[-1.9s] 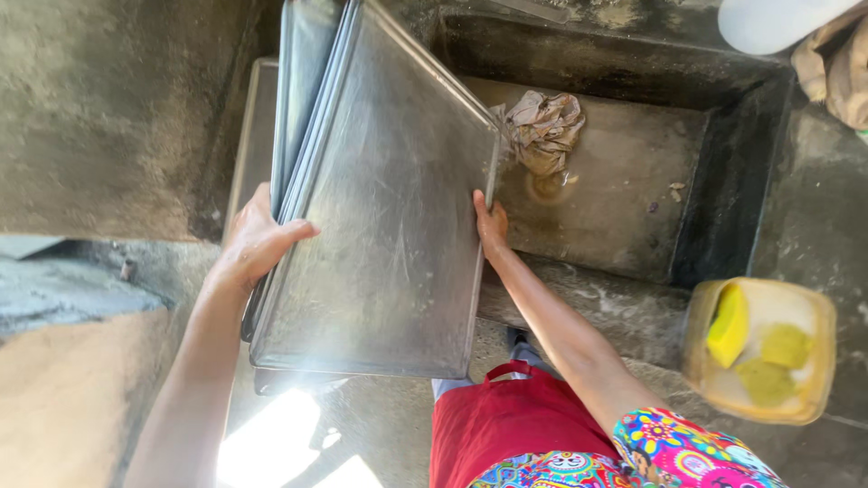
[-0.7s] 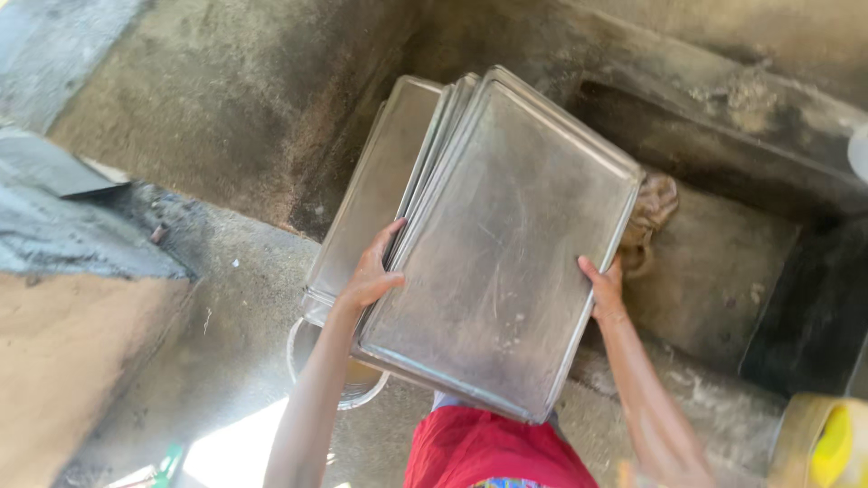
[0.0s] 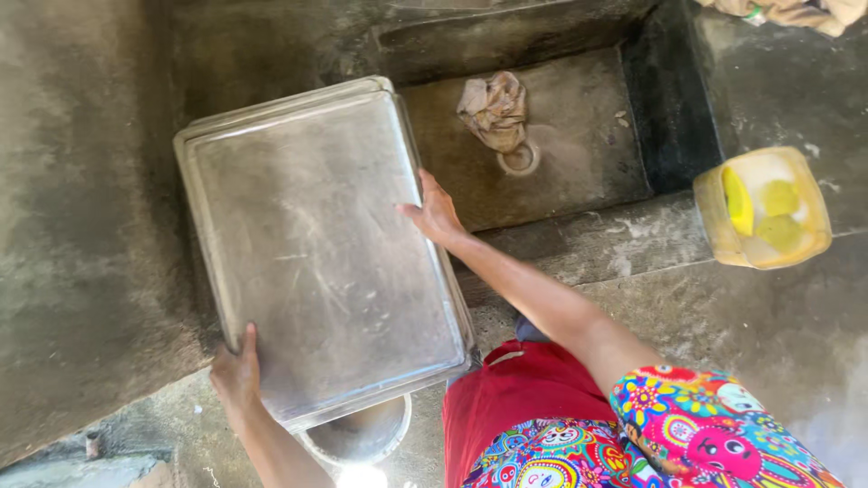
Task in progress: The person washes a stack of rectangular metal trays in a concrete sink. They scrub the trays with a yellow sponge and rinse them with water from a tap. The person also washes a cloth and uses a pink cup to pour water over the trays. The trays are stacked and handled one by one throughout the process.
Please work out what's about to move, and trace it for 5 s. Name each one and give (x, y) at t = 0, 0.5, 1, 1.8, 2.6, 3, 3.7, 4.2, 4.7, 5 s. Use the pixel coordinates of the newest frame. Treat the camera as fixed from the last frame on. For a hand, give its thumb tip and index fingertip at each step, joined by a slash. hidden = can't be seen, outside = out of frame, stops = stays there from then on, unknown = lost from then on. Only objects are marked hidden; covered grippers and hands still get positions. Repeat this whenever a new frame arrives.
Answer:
stack of metal trays: (325, 258) (287, 232) stops
pale patterned cloth: (494, 111) (494, 111) (494, 111) (497, 103) (517, 97) (525, 91) (523, 79) outside (569, 24) (553, 23)
left hand: (254, 325)/(227, 339) (478, 144)/(460, 106) (578, 3)/outside (512, 81)/(502, 67) (517, 86)/(497, 75) outside (502, 88)/(494, 73) outside (527, 32)/(512, 16) (491, 16)/(498, 24)

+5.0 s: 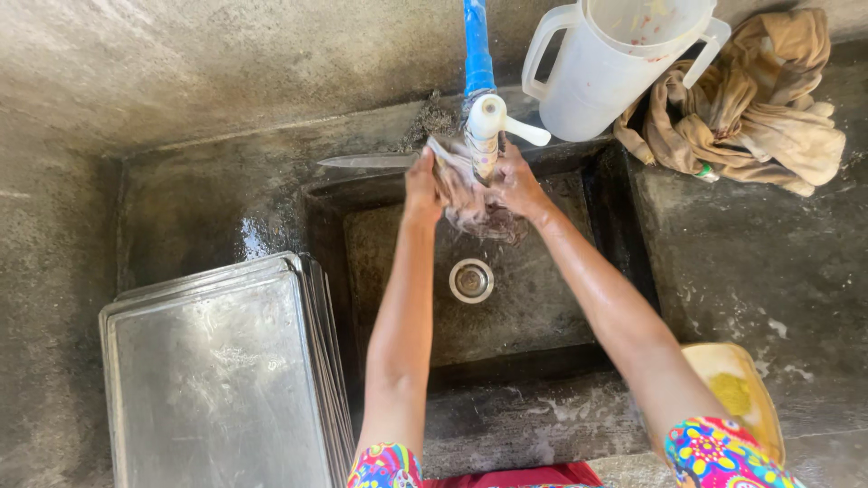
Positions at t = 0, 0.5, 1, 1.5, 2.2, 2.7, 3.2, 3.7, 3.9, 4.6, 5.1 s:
pale patterned cloth: (472, 194) (481, 210) (473, 210) (484, 208) (467, 201) (471, 216) (454, 208) (422, 171) (440, 180) (420, 209) (418, 178)
left hand: (438, 152)/(451, 154) (485, 169)/(491, 160) (451, 175)/(461, 179) (486, 161)/(493, 154) (437, 153)/(454, 156) (477, 170)/(474, 177) (438, 148)/(464, 162) (382, 142)/(407, 132) (416, 145)/(428, 158) (402, 171)/(403, 165) (432, 172)/(428, 155)
right hand: (470, 193)/(472, 170) (490, 150)/(495, 133) (484, 209)/(483, 168) (497, 143)/(498, 125) (464, 188)/(471, 176) (476, 154)/(486, 134) (446, 169)/(471, 160) (456, 188)/(458, 153) (417, 177)/(432, 163) (420, 200)/(424, 189) (427, 139)/(420, 130)

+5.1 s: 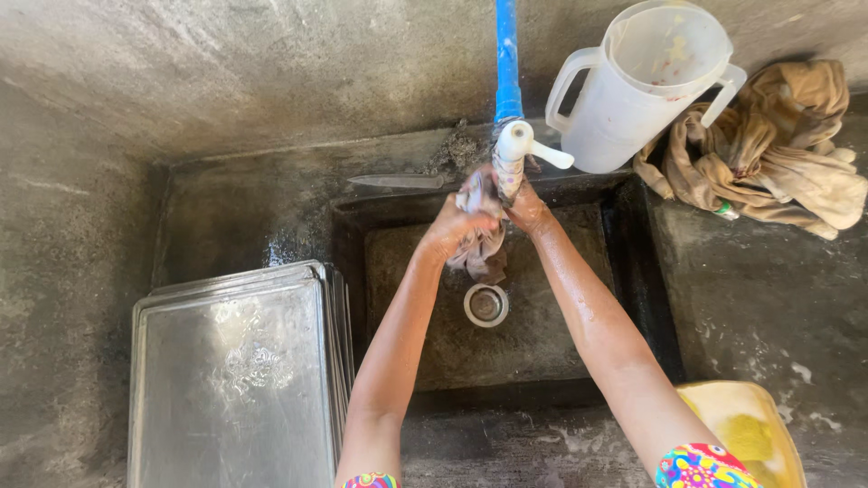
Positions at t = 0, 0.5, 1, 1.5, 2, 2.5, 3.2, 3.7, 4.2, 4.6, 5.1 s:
pale patterned cloth: (480, 228) (491, 245) (496, 213) (434, 229) (477, 242) (475, 236) (471, 245) (482, 261) (491, 265) (489, 258) (490, 281)
left hand: (488, 225)/(485, 210) (471, 215)/(480, 219) (528, 250)/(501, 213) (457, 196)/(474, 196) (498, 225)/(485, 204) (475, 217)/(483, 213) (478, 226)/(491, 220) (487, 219)/(490, 208) (488, 226)/(504, 234) (471, 216)/(457, 203) (513, 219)/(499, 187)
right hand: (486, 195)/(481, 188) (489, 227)/(494, 219) (506, 214)/(499, 186) (489, 234)/(504, 207) (496, 198)/(489, 194) (507, 225)/(500, 216) (468, 231)/(476, 220) (487, 238)/(487, 211) (489, 208)/(500, 203) (517, 247)/(511, 238) (486, 243)/(489, 230)

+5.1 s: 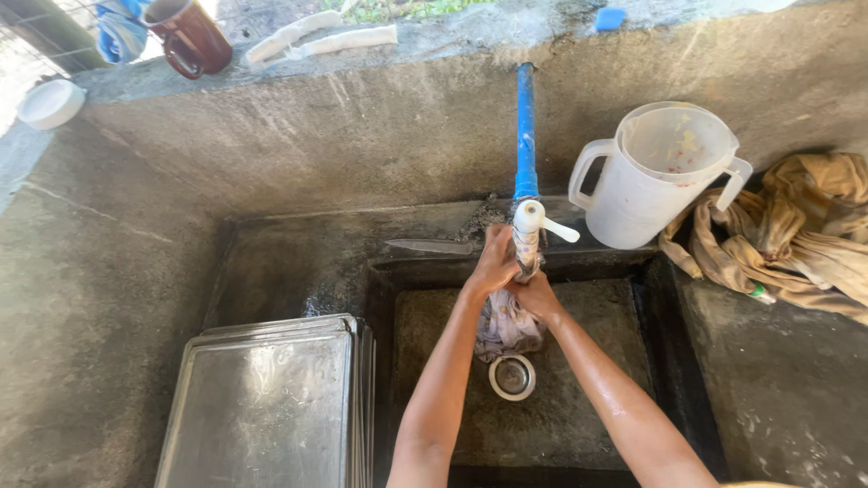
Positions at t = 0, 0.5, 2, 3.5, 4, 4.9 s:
pale patterned cloth: (506, 320) (538, 269) (567, 284) (545, 429) (565, 396) (548, 363)
bright yellow sponge: hidden hidden hidden outside (694, 431) (701, 375)
left hand: (532, 259)/(518, 227) (506, 271)/(502, 261) (558, 251)/(555, 248) (536, 387)/(538, 384) (549, 359)/(548, 358) (528, 340)/(530, 339)
right hand: (503, 282)/(507, 268) (586, 243)/(574, 233) (599, 254)/(553, 246) outside (681, 444)/(671, 431) (666, 372)/(674, 360)

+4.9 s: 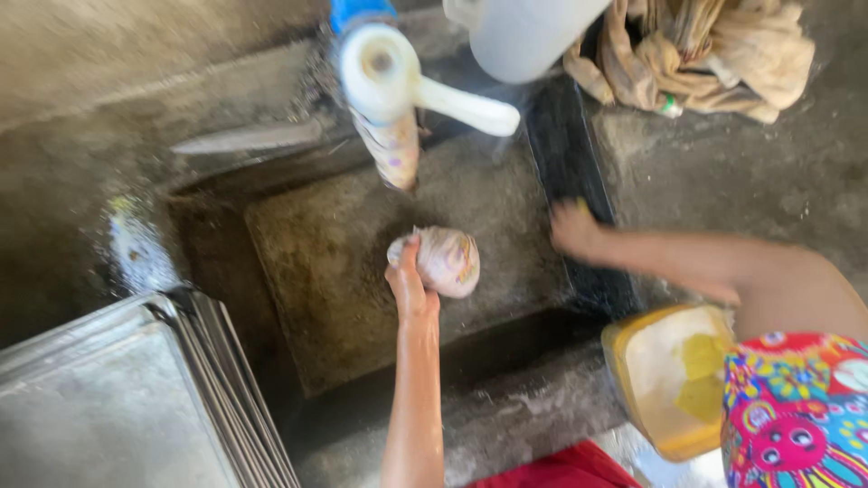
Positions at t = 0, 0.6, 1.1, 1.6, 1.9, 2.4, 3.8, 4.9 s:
pale patterned cloth: (442, 262) (407, 266) (390, 303) (248, 324) (244, 340) (273, 349) (351, 358) (333, 383)
bright yellow sponge: (579, 210) (487, 190) (408, 174) (365, 341) (337, 451) (436, 372) (704, 365) (704, 365)
small metal drain strainer: (408, 283) (408, 283) (408, 283) (408, 283) (408, 283) (408, 283) (408, 283) (440, 266)
left hand: (412, 244)/(413, 241) (382, 252)/(382, 251) (353, 293)/(352, 291) (201, 327)/(205, 318) (193, 344)/(197, 336) (227, 353)/(226, 358) (304, 344)/(300, 342) (293, 384)/(294, 386)
right hand: (549, 218)/(553, 204) (489, 138)/(493, 134) (410, 166)/(412, 164) unknown

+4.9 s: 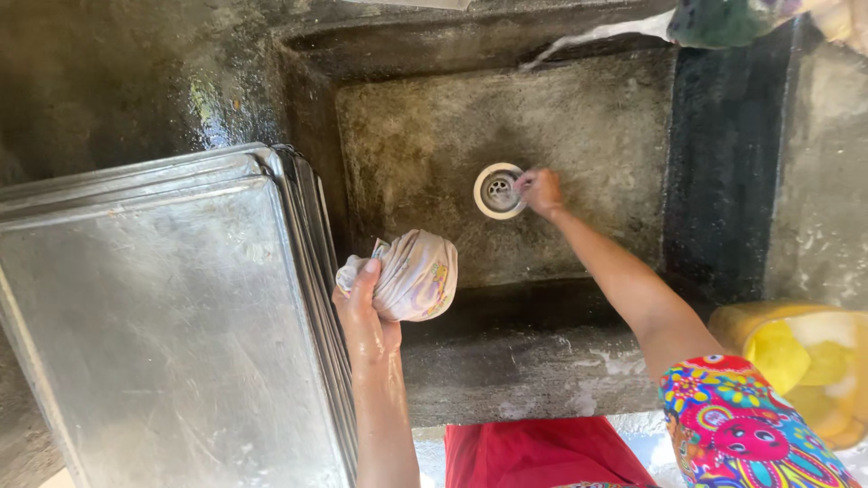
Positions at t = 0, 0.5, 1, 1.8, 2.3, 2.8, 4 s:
pale patterned cloth: (411, 277) (414, 277) (414, 273) (403, 271) (402, 276) (405, 278) (437, 319)
small metal drain strainer: (511, 190) (500, 195) (496, 198) (498, 196) (498, 187) (509, 186) hidden
left hand: (372, 266)/(371, 268) (377, 266)/(373, 266) (376, 259)/(371, 258) (361, 261)/(360, 264) (361, 269)/(359, 268) (364, 268)/(364, 269) (396, 291)/(396, 283)
right hand: (516, 188)/(513, 186) (501, 192)/(499, 189) (497, 193)/(491, 185) (505, 200)/(499, 195) (501, 192)/(502, 188) (509, 185)/(504, 182) (477, 172)/(494, 178)

